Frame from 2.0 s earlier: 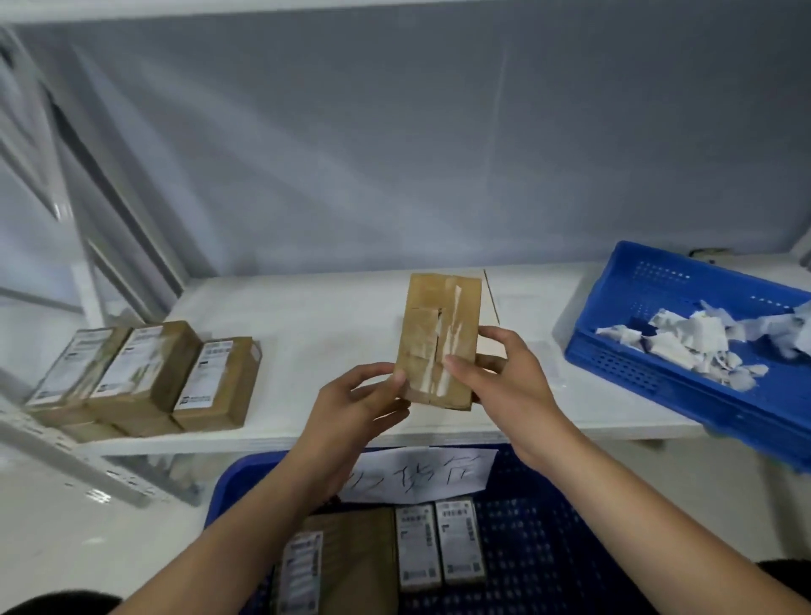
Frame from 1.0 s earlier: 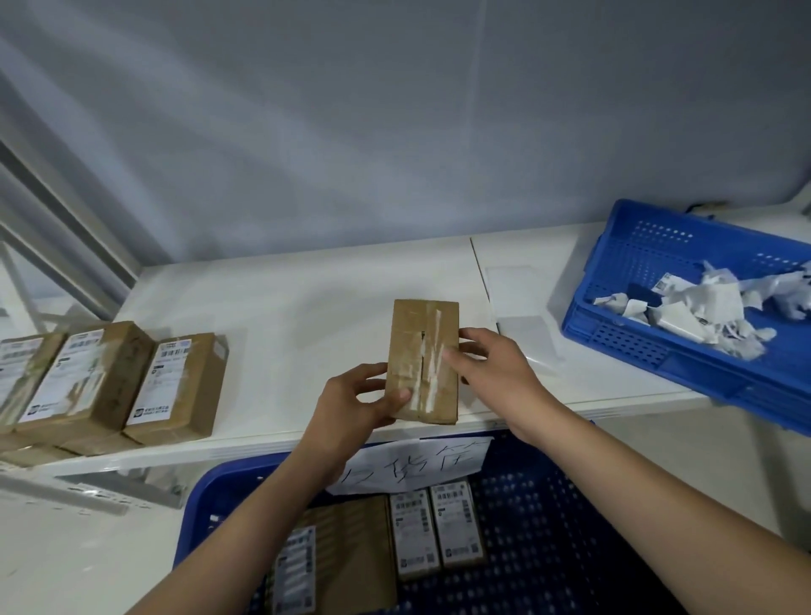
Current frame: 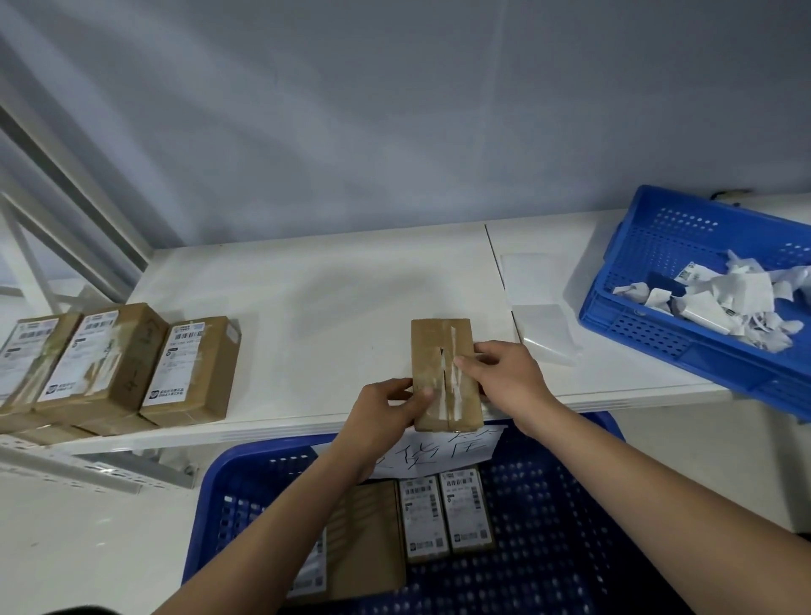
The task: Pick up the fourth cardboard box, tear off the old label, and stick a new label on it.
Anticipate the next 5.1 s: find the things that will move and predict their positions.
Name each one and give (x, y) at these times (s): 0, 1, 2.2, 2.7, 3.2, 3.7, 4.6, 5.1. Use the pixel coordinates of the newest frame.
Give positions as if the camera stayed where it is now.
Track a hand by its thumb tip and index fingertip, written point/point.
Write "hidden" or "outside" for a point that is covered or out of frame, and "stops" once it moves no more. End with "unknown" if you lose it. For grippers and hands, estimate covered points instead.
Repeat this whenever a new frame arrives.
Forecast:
small taped cardboard box: (446, 374) (433, 366) (440, 356) stops
label backing paper strip: (540, 313) (540, 313) (537, 317) (538, 314) (531, 296) (540, 321) (538, 322) (524, 334)
left hand: (431, 387)/(430, 384) (403, 382)/(406, 365) (497, 322)/(499, 310) (533, 305)/(521, 313) (521, 288)/(521, 274) (523, 348)/(532, 343) (529, 353)/(533, 326) (484, 339)/(501, 337)
right hand: (453, 354)/(457, 351) (462, 362)/(446, 346) (562, 329)/(568, 315) (555, 329)/(563, 327) (568, 313)/(561, 308) (571, 254)/(565, 290) (581, 324)/(565, 331) (541, 318)/(542, 315)

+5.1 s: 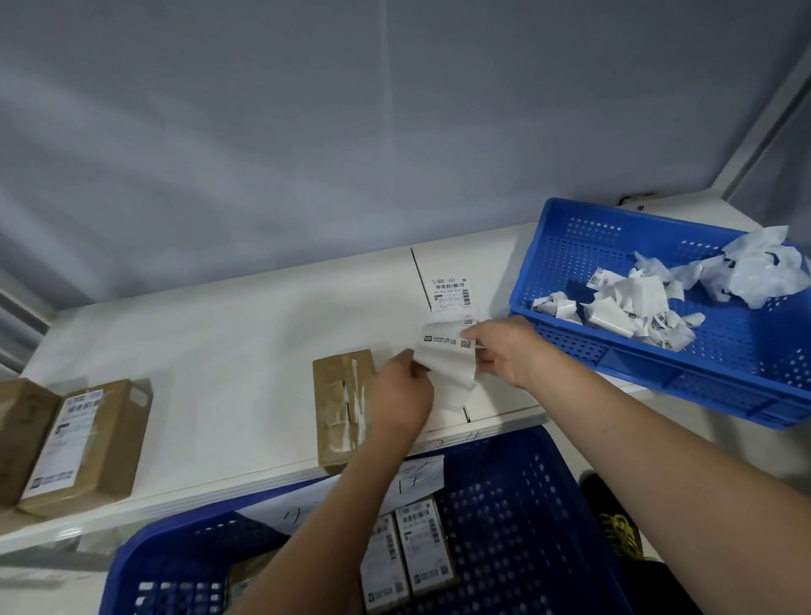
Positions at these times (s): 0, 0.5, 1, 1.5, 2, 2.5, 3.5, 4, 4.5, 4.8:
label backing paper strip: (450, 358) (467, 381) (483, 383) (466, 366) (443, 342) stops
white printed shipping label: (446, 339) (471, 354) (479, 357) (462, 340) (440, 310) (443, 312) (450, 275) (456, 282) stops
left hand: (405, 369)/(424, 365) (436, 311)/(428, 318) (462, 313)/(427, 300) (438, 292)/(428, 292) (404, 272)/(404, 270) (413, 271)/(412, 280) (440, 320)/(442, 325) (450, 319)/(458, 313) stops
right hand: (460, 341)/(464, 337) (487, 346)/(487, 336) (497, 347)/(498, 341) (486, 344)/(482, 334) (465, 329)/(457, 319) (468, 336)/(460, 325) (453, 300)/(448, 302) (446, 309)/(444, 314) (450, 310)/(450, 307) (453, 305)/(448, 308)

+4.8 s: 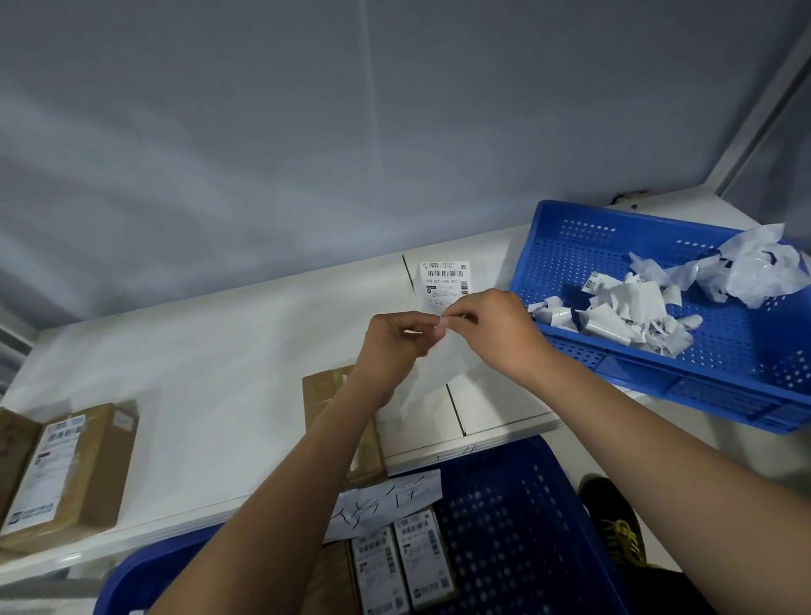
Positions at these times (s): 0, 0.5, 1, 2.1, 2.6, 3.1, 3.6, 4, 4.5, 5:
label backing paper strip: (437, 360) (440, 361) (446, 346) (455, 346) stops
white printed shipping label: (446, 290) (448, 292) (476, 288) (544, 225) (470, 256) (351, 313) (259, 414) (266, 451) (318, 446) (333, 441)
left hand: (441, 330)/(446, 322) (441, 331)/(449, 323) (430, 335)/(428, 331) (444, 364)/(441, 360) (425, 314)/(431, 319) (367, 318)/(374, 331) (260, 445)/(271, 452) (240, 478)/(249, 480) (287, 494)/(284, 488) (301, 501)/(300, 497)
right hand: (443, 316)/(439, 319) (447, 316)/(442, 320) (515, 263)/(499, 273) (582, 213)/(568, 220) (496, 250)/(486, 255) (380, 324)/(381, 324) (275, 470)/(296, 447) (360, 463)/(343, 484) (351, 430)/(343, 444) (359, 417)/(350, 414)

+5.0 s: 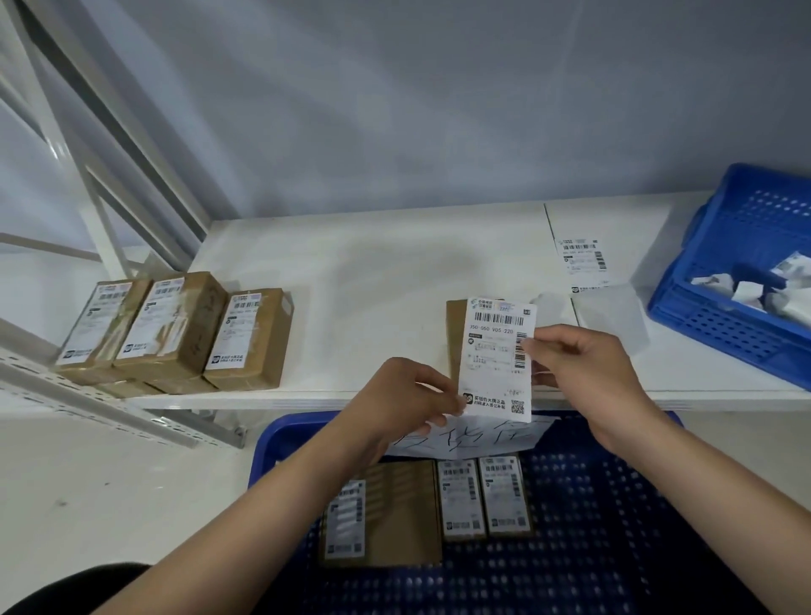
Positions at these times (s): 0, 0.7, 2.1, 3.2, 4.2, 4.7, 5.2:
white printed shipping label: (497, 359) (508, 356) (484, 340) stops
left hand: (463, 402)/(460, 398) (476, 406)/(474, 407) (462, 374)/(460, 380) stops
right hand: (522, 343)/(515, 338) (531, 333)/(534, 318) (502, 322)/(511, 316) stops

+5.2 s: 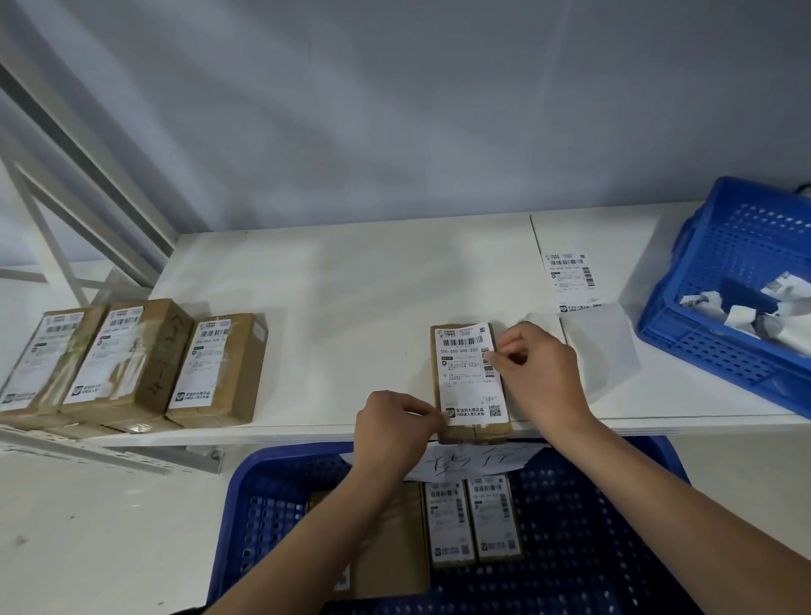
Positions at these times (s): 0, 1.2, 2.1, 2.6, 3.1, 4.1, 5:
left hand: (445, 413)/(444, 417) (448, 412)/(443, 415) (450, 412)/(438, 414) (447, 412)/(437, 419) (448, 419)/(433, 405) (444, 413)/(443, 393) (478, 402)/(467, 381)
right hand: (490, 354)/(496, 346) (487, 357)/(493, 346) (487, 359)/(493, 348) (488, 360)/(491, 349) (484, 384)/(499, 364) (479, 403)/(476, 377) (490, 353)/(485, 368)

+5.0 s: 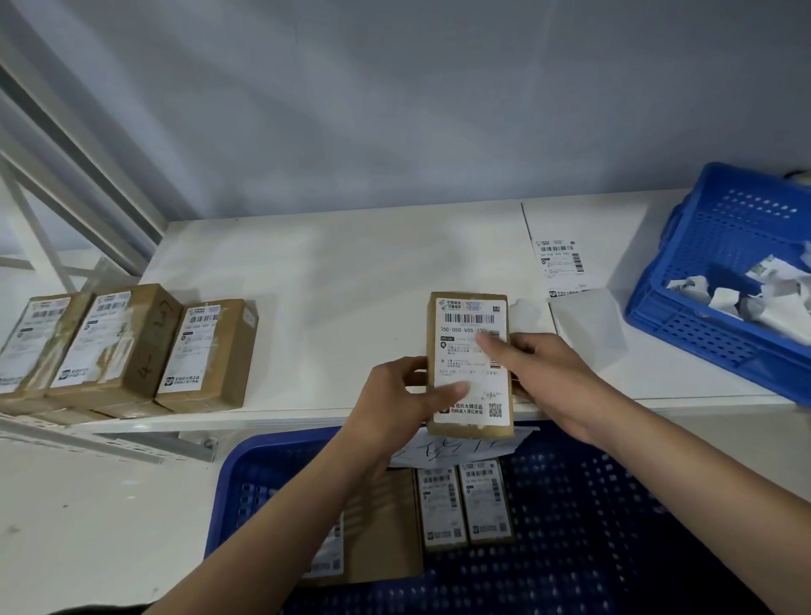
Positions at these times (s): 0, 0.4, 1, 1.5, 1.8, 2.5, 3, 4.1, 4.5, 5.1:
small taped cardboard box: (470, 364) (492, 382) (467, 406) (488, 374) (495, 362) (437, 330) (451, 331) (487, 370) (464, 406) (496, 354)
white printed shipping label: (471, 361) (493, 380) (468, 403) (489, 372) (496, 360) (439, 327) (452, 329) (489, 366) (466, 404) (499, 350)
left hand: (464, 383)/(454, 363) (485, 399)/(467, 379) (441, 340)/(447, 373) (490, 401)/(471, 383) (492, 410)/(472, 382) (440, 343)/(424, 332) (456, 353)/(433, 325) (486, 427)/(473, 361) (448, 337)/(439, 373) (494, 404)/(478, 385)
right hand: (476, 334)/(472, 350) (501, 306)/(489, 340) (474, 323)/(471, 362) (507, 297)/(493, 330) (520, 288)/(503, 314) (451, 367)/(452, 339) (465, 336)/(462, 333) (507, 291)/(486, 327) (468, 320)/(465, 367) (518, 280)/(500, 316)

